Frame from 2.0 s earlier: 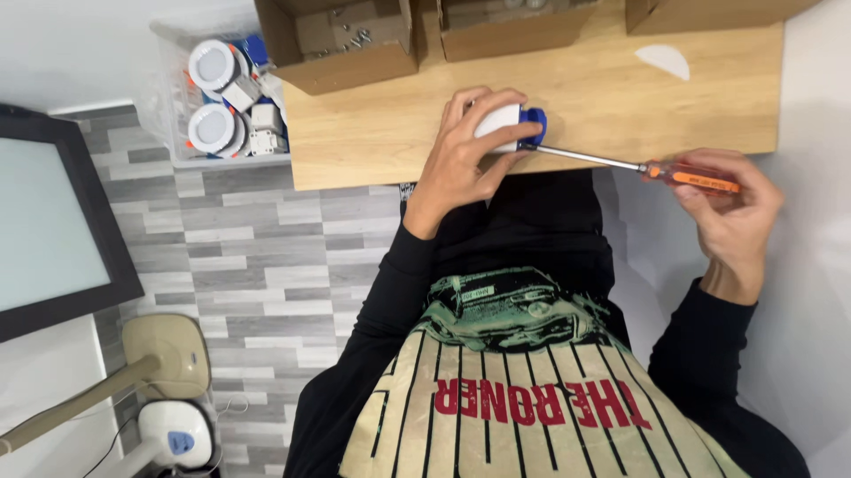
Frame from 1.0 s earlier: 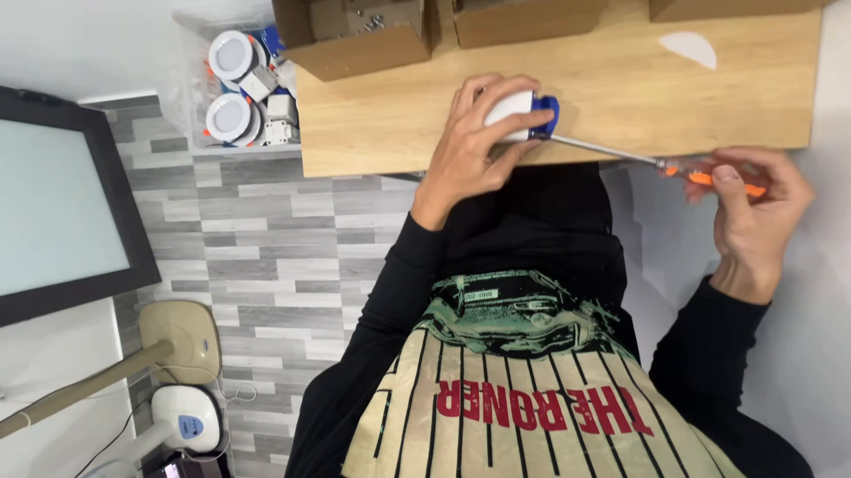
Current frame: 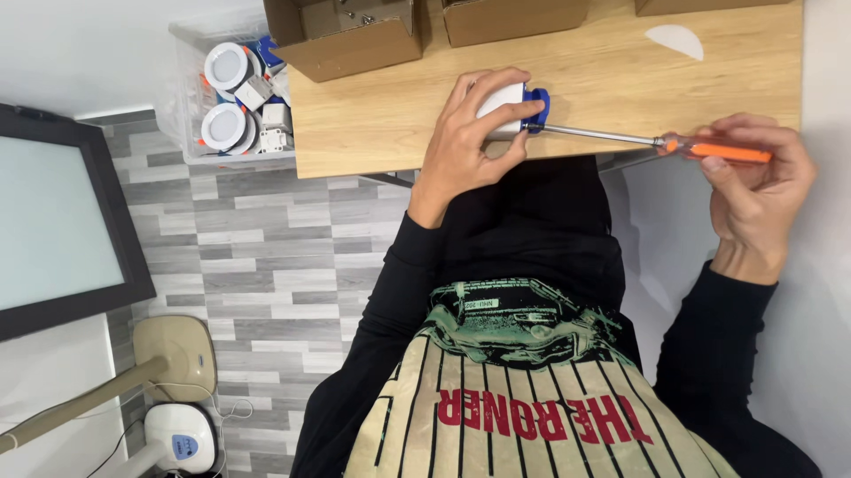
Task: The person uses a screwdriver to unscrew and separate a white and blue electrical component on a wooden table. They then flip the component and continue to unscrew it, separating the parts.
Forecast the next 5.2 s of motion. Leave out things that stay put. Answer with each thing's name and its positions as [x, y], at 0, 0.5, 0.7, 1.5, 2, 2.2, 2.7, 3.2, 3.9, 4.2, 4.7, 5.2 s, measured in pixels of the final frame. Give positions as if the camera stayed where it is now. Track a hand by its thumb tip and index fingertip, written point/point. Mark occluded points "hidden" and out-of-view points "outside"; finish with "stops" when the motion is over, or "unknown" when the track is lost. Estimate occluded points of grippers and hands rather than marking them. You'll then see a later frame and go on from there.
orange-handled screwdriver: [660, 142] [658, 145] [659, 141] [669, 142] [686, 141] [690, 142] [690, 133] [690, 146] [664, 153] [660, 156] [658, 160] [654, 165]
white square socket housing: [501, 110] [502, 110] [501, 110] [501, 111] [498, 111] [498, 111] [498, 111] [503, 124] stops
blue socket with flip lid and black back: [536, 109] [535, 110] [534, 110] [535, 110] [530, 113] [530, 113] [530, 113] [529, 118] stops
small metal screw: hidden hidden hidden [533, 125] [437, 41] outside hidden hidden hidden hidden hidden hidden
left hand: [526, 128]/[541, 106] [521, 129]/[540, 106] [521, 129]/[539, 107] [528, 125]/[536, 108] [478, 83]/[483, 84] [386, 10]/[380, 8] [518, 119]/[501, 66] [541, 148]/[523, 96] [537, 149]/[525, 125] [538, 150]/[528, 126] [530, 147]/[533, 125] [531, 146]/[532, 129]
right hand: [705, 159]/[735, 139] [716, 140]/[724, 133] [706, 150]/[734, 135] [722, 158]/[735, 149] [746, 163]/[759, 157] [745, 162]/[762, 158] [745, 154]/[766, 147] [787, 148]/[784, 143] [746, 156]/[751, 147] [742, 148]/[731, 147] [703, 178]/[728, 165] [711, 154]/[705, 156]

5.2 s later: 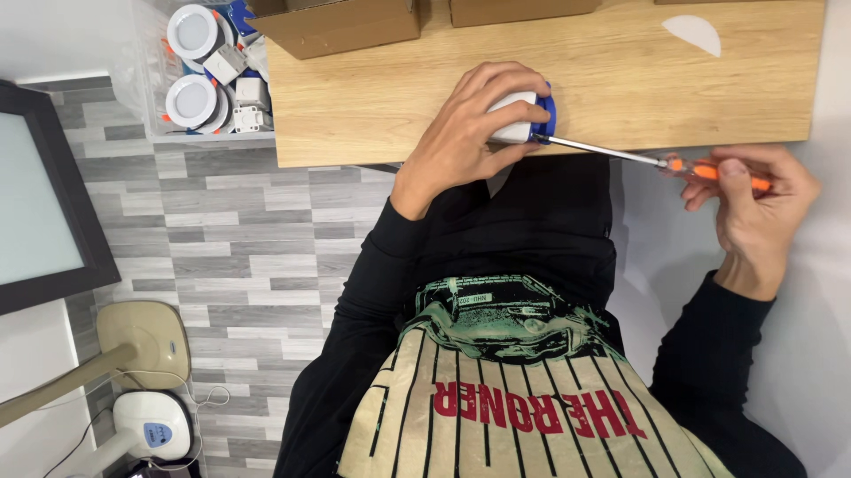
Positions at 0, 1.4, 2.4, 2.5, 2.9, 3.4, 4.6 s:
right hand: [723, 155]/[716, 156] [739, 147]/[712, 157] [712, 173]/[725, 162] [706, 177]/[730, 162] [714, 164]/[711, 152] [735, 179]/[720, 148] [699, 177]/[723, 169]

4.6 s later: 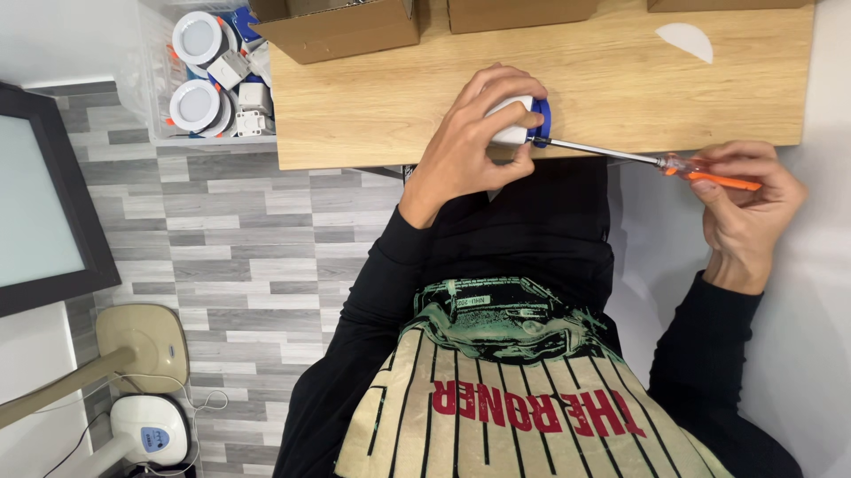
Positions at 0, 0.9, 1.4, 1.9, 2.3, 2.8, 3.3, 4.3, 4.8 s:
orange-handled screwdriver: [661, 162] [673, 158] [686, 136] [671, 123] [642, 114] [629, 110] [627, 111] [629, 122] [629, 122]
blue socket with flip lid and black back: [541, 119] [540, 106] [541, 117] [541, 117] [537, 117] [514, 118] [514, 116] [545, 216] [444, 207]
small metal screw: [532, 139] [547, 129] outside hidden hidden hidden hidden hidden hidden
left hand: [524, 141]/[535, 127] [542, 132]/[549, 125] outside [546, 156]/[548, 80] [561, 156]/[555, 88] [538, 149]/[532, 91] [537, 146]/[533, 93] [564, 256]/[550, 199] [440, 238]/[425, 187]
right hand: [693, 179]/[716, 171] [711, 184]/[743, 192] [716, 160]/[743, 167] [702, 143]/[729, 136] [661, 132]/[682, 122] [651, 130]/[671, 122] [650, 132]/[675, 117] [582, 185]/[578, 183] outside

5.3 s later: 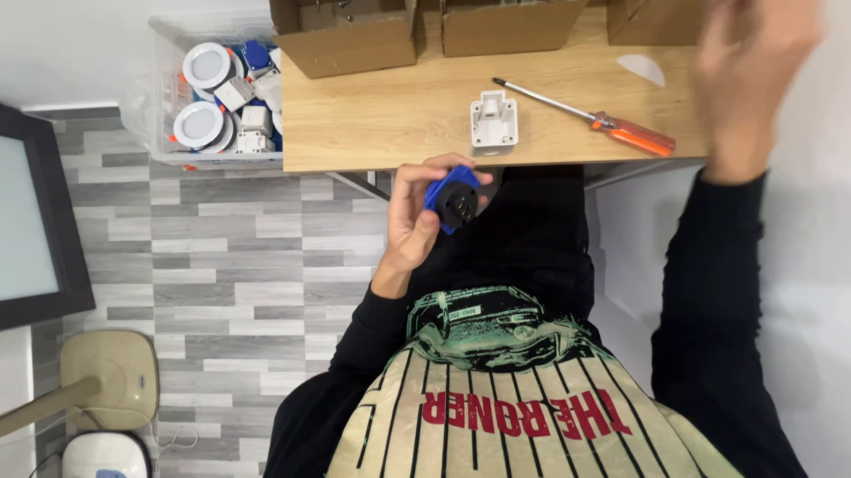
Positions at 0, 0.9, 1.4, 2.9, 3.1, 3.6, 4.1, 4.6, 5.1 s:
orange-handled screwdriver: [592, 118] [595, 186] [563, 213] [555, 212] [559, 212] [547, 209] [538, 220] [536, 242] [539, 221]
blue socket with flip lid and black back: [453, 199] [478, 178] [476, 180] [464, 181] [451, 176] [465, 181] [472, 183] [456, 190] [455, 177]
left hand: [431, 213]/[444, 178] [452, 168]/[481, 157] [451, 168]/[480, 168] [463, 168]/[479, 168] [443, 164]/[461, 161] [450, 163]/[474, 164] [455, 159]/[479, 168] [445, 183]/[475, 172] [427, 164]/[464, 161]

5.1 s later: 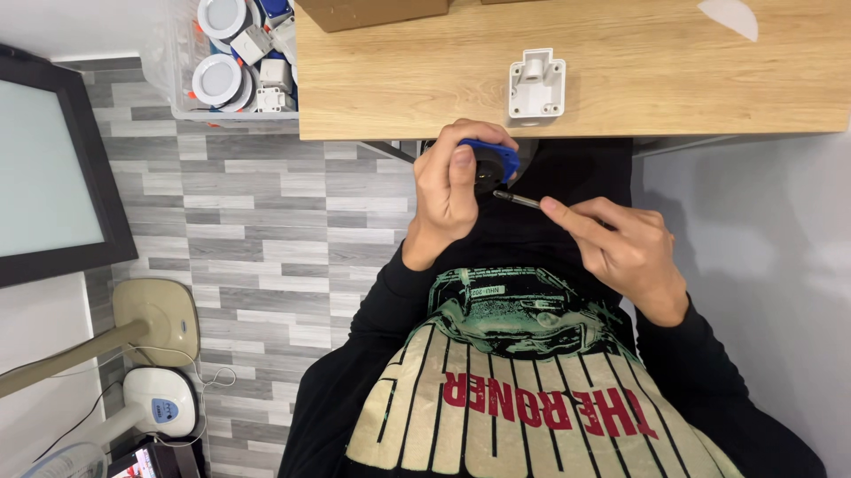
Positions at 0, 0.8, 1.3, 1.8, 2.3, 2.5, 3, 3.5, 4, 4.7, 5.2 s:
orange-handled screwdriver: [585, 219] [587, 217] [592, 219] [614, 211] [618, 209] [612, 215] [596, 214] [615, 210] [633, 183] [643, 182] [613, 220]
blue socket with flip lid and black back: [489, 163] [513, 162] [481, 164] [518, 186] [527, 198] [532, 192] [547, 190] [549, 199] [551, 193] [556, 198] [551, 201]
left hand: [457, 147]/[501, 143] [485, 137]/[522, 139] [453, 157]/[492, 136] [538, 231]/[518, 156] [550, 245]/[532, 155] [559, 227]/[544, 160] [539, 223]/[563, 144] [517, 181]/[569, 164] [515, 171]/[569, 167] [519, 175]/[577, 166] [525, 177]/[572, 157]
right hand: [573, 210]/[547, 205] [571, 210]/[541, 202] [575, 218]/[555, 201] [591, 208]/[591, 188] [585, 208]/[598, 184] [570, 214]/[589, 178] [541, 206]/[563, 167] [568, 233]/[573, 181] [614, 189]/[583, 180] [614, 205]/[591, 180] [551, 232]/[581, 178]

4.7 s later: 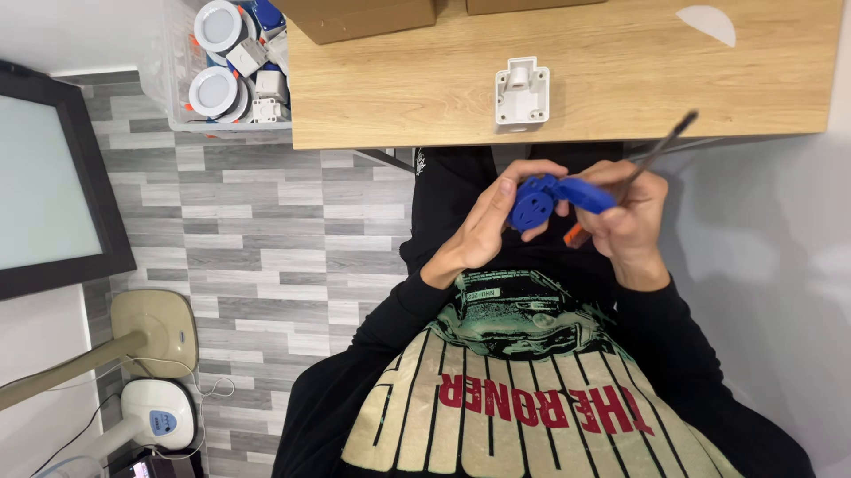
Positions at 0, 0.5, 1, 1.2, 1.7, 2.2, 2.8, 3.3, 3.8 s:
orange-handled screwdriver: [628, 183] [599, 221] [589, 226] [596, 225] [610, 212] [609, 209] [597, 221] [622, 214] [699, 84]
blue socket with flip lid and black back: [544, 200] [539, 203] [538, 199] [533, 193] [541, 198] [538, 190] [533, 195] [538, 194] [465, 94]
left hand: [507, 179]/[562, 169] [512, 180]/[558, 160] [525, 195]/[557, 152] [537, 215]/[544, 153] [557, 220]/[551, 157] [543, 216]/[538, 160] [528, 205]/[531, 157] [537, 224]/[549, 183] [508, 117]/[484, 69]
right hand: [600, 206]/[578, 183] [540, 234]/[568, 181] [536, 225]/[566, 182] [551, 232]/[577, 177] [569, 198]/[571, 169] [579, 201]/[578, 167] [559, 208]/[569, 175] [570, 195]/[581, 163] [671, 60]/[660, 64]

